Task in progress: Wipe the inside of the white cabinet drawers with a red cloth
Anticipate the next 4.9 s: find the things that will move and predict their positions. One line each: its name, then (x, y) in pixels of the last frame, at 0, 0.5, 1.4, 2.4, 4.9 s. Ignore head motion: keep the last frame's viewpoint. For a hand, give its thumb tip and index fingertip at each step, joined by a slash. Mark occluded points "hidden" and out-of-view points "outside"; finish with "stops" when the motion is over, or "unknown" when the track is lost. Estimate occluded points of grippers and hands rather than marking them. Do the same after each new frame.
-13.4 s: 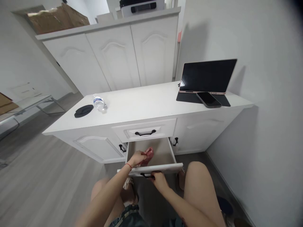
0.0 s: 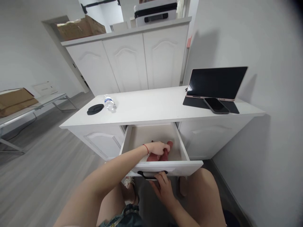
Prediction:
red patterned cloth: (160, 153) (147, 130) (134, 147) (168, 155) (153, 181)
white drawer with black handle: (153, 165) (153, 162) (154, 147) stops
left hand: (163, 153)/(168, 155) (143, 135)/(136, 120) (145, 157)/(146, 155) (175, 165)/(178, 162) (149, 183)/(153, 179)
right hand: (153, 181)/(153, 178) (151, 178)/(152, 174) (151, 159)/(150, 155) (162, 177)/(158, 172) (157, 158)/(153, 153)

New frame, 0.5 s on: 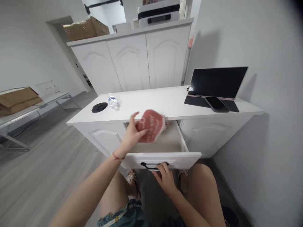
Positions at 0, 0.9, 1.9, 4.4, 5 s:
red patterned cloth: (151, 126) (138, 143) (170, 151) (156, 173) (148, 183)
white drawer with black handle: (155, 157) (156, 143) (154, 144) (155, 142) (154, 132)
left hand: (147, 131)/(140, 116) (148, 152)/(149, 150) (176, 160)/(180, 158) (153, 175)/(156, 172) (142, 177)/(141, 173)
right hand: (154, 171)/(155, 169) (154, 155)/(153, 151) (163, 172)/(160, 167) (159, 154)/(156, 149) (155, 138)/(154, 137)

